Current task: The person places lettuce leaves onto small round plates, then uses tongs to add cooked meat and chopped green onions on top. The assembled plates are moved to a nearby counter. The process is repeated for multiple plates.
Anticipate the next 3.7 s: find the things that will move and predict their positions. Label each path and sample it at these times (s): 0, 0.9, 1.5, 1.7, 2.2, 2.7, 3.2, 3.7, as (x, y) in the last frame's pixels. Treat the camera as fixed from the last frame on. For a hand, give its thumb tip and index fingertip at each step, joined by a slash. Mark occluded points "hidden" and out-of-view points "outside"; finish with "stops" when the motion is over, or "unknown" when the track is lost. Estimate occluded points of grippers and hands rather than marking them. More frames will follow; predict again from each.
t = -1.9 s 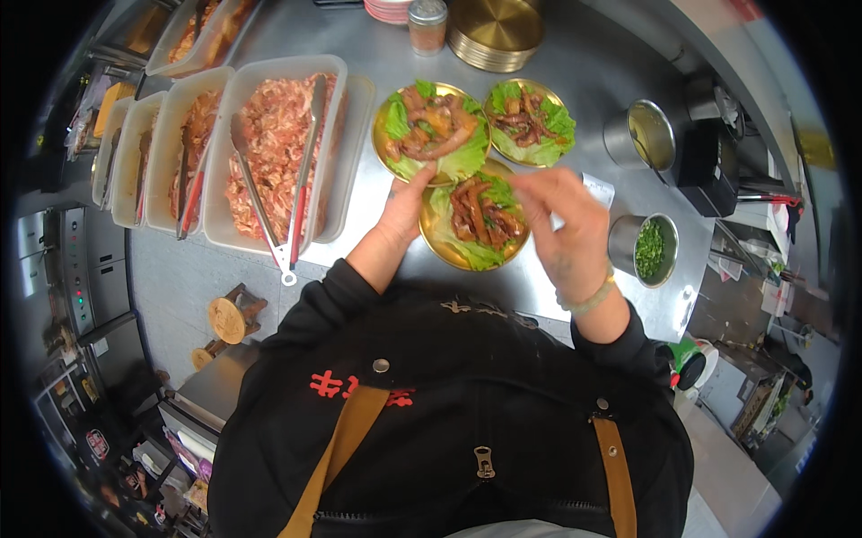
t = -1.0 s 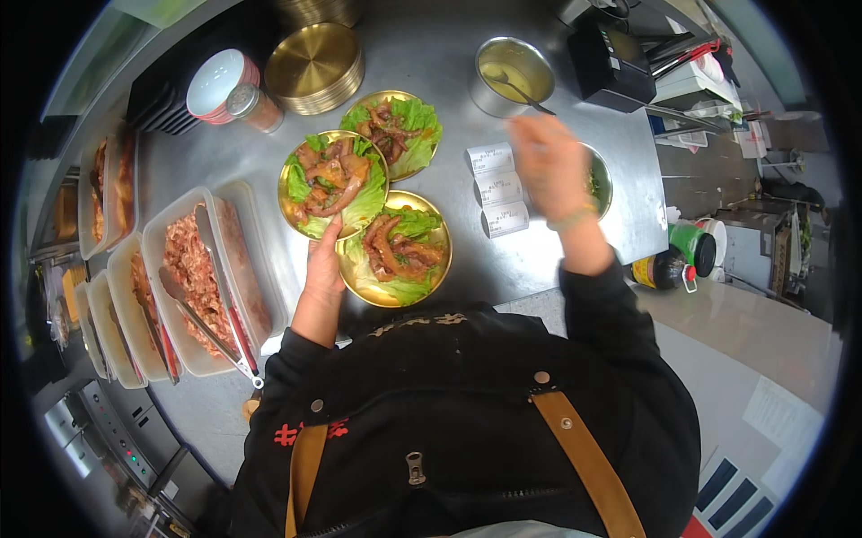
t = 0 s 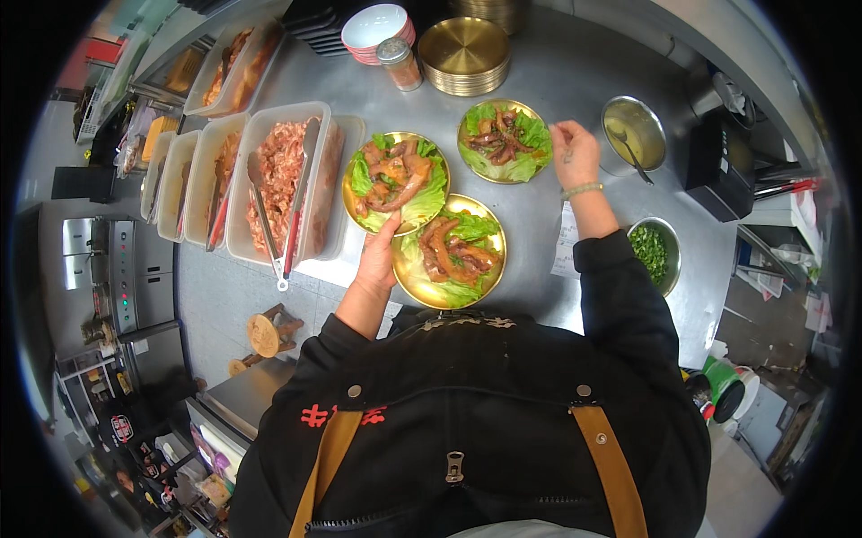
gold plate of meat and lettuce with orange pieces: (396, 183) (418, 153) (413, 160) (415, 143) (452, 153) outside outside hidden
gold plate of dark meat and lettuce: (504, 140) (685, 6) outside stops
gold plate of meat strips and lettuce: (450, 252) (450, 252) (450, 252) (450, 252) (450, 252) (481, 244) (438, 238) (449, 189)
left hand: (395, 214)/(400, 199) (412, 187)/(418, 170) (415, 195)/(416, 175) (418, 182)/(421, 166) (435, 189)/(450, 174) (444, 190)/(463, 193) (379, 209)/(402, 206) (386, 169)/(414, 157)
right hand: (550, 133)/(552, 125) (736, 77)/(724, 76) outside outside (510, 150)/(500, 153) (676, 18)/(670, 24) outside unknown

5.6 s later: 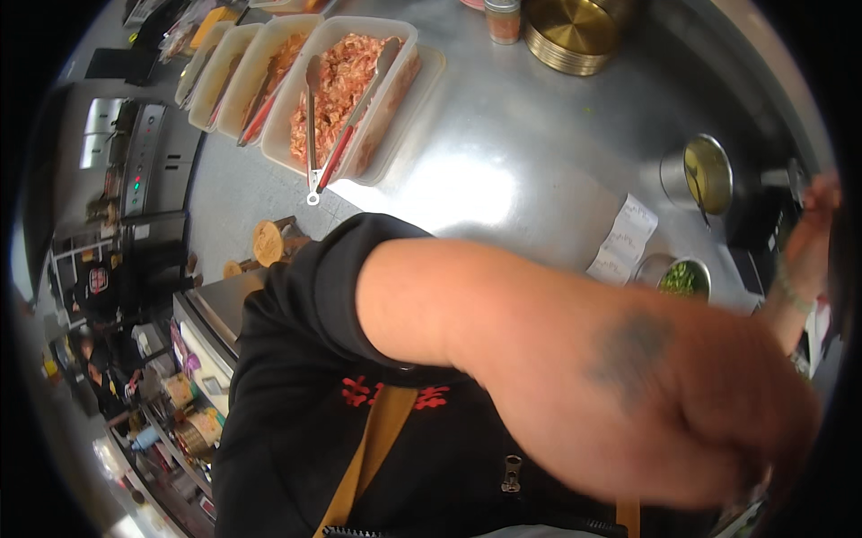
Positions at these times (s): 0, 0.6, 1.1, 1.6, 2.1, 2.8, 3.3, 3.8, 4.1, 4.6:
left hand: (701, 451)/(717, 473) outside outside outside outside outside (316, 318)/(319, 287) (295, 301)/(297, 277) (280, 298)/(282, 274) (287, 267)/(294, 247)
right hand: (822, 198)/(825, 172) (580, 323)/(591, 300) (587, 344)/(598, 321) (617, 341)/(625, 324) (603, 311)/(604, 294) (588, 244)/(585, 231) (577, 114)/(581, 103) (489, 197)/(482, 194) (548, 123)/(559, 108) (475, 196)/(474, 191)

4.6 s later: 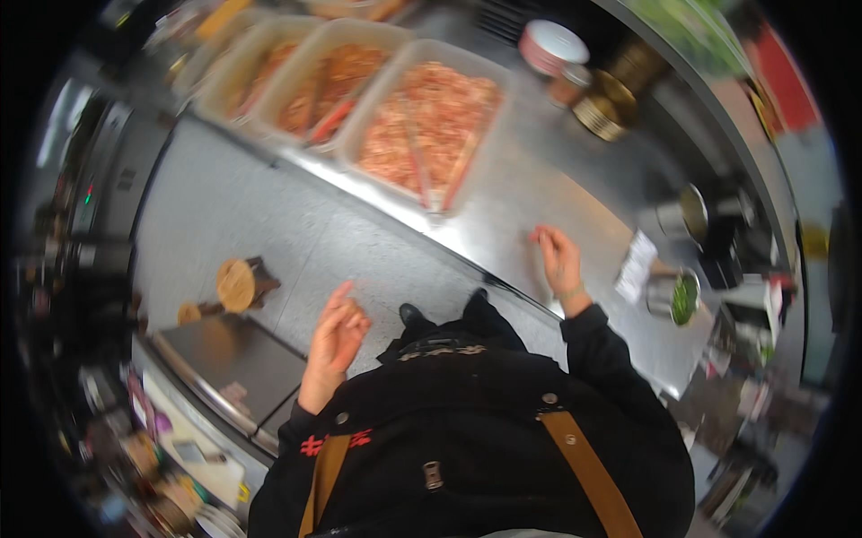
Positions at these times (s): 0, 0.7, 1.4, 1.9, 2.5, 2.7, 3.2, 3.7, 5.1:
left hand: (348, 304)/(351, 282) (420, 269)/(426, 262) (558, 304)/(563, 305) (603, 396)/(604, 398) (597, 337)/(601, 340) (589, 308)/(595, 310) (596, 283)/(600, 284) (591, 276)/(595, 275) (438, 281)/(434, 282)
right hand: (544, 233)/(538, 230) (539, 211)/(533, 200) (571, 407)/(580, 398) (577, 503)/(594, 491) (691, 482)/(709, 462) (701, 444)/(714, 418) (720, 433)/(729, 409) (705, 430)/(708, 423) (595, 180)/(593, 175)

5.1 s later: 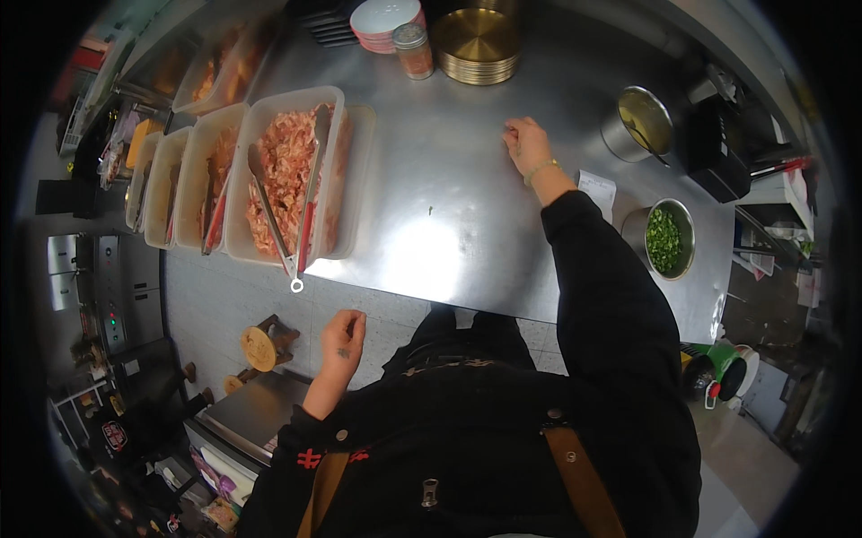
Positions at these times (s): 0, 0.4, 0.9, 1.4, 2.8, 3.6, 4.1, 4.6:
left hand: (362, 317)/(360, 318) (422, 246)/(420, 237) (428, 185)/(424, 180) (623, 435)/(625, 428) (513, 456)/(516, 448) (501, 446)/(503, 434) (505, 412)/(510, 400) (465, 346)/(474, 338)
right hand: (507, 134)/(505, 129) (488, 173)/(492, 172) (562, 388)/(559, 390) (600, 522)/(607, 517) (491, 486)/(498, 475) outside unknown

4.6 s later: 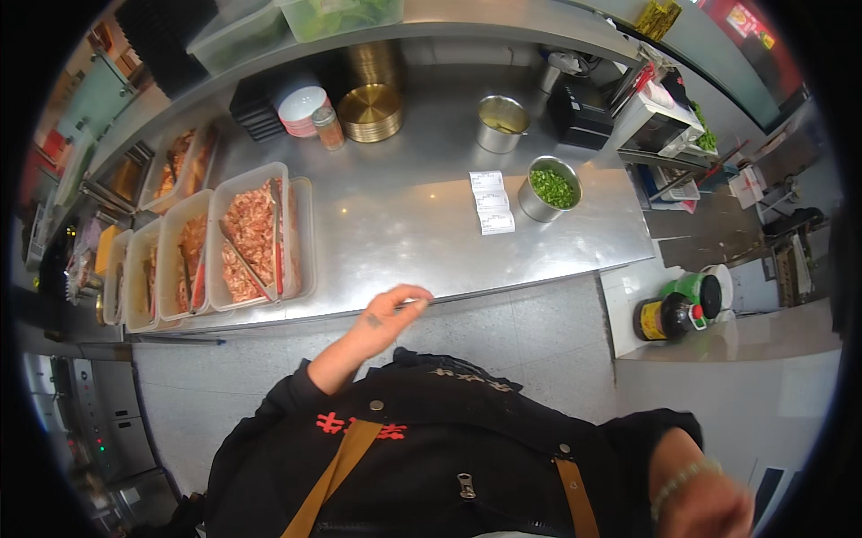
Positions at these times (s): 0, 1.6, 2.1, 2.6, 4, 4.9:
white paper order slip: (492, 202) (492, 202) (492, 202) (492, 202) (384, 233) (383, 222)
left hand: (423, 304)/(429, 302) (370, 159)/(366, 135) unknown

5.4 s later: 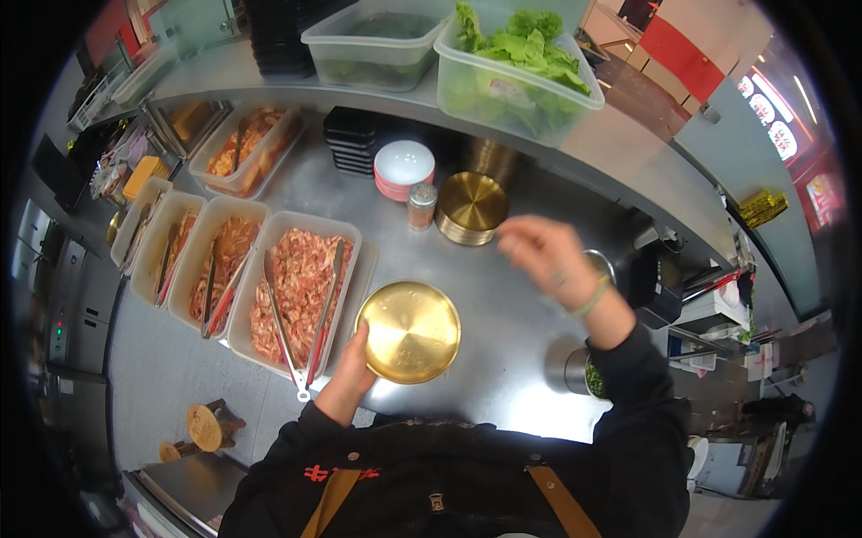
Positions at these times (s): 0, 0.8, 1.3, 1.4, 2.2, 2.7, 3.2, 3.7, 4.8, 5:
empty round gold plate: (408, 331) (401, 324) (396, 321) (397, 322) (377, 410) (368, 421) (382, 385) (398, 348) (396, 329) (397, 328)
green lettuce leaves: hidden (530, 50) (511, 45) (501, 43) (439, 227) (382, 403) (433, 402) (416, 337) (455, 247) (534, 15)
left hand: (363, 320)/(386, 317) (360, 323)/(382, 325) (361, 321)/(383, 322) (364, 322)/(388, 322) (337, 400)/(356, 378) (309, 412)/(333, 377) unknown
right hand: (513, 244)/(507, 232) (548, 46)/(548, 39) (521, 44)/(510, 24) (513, 70)/(493, 50) (444, 32)/(442, 15) (339, 387)/(319, 377) (414, 410)/(401, 393) (398, 385)/(401, 344) (501, 255)/(481, 228) (557, 44)/(552, 34)

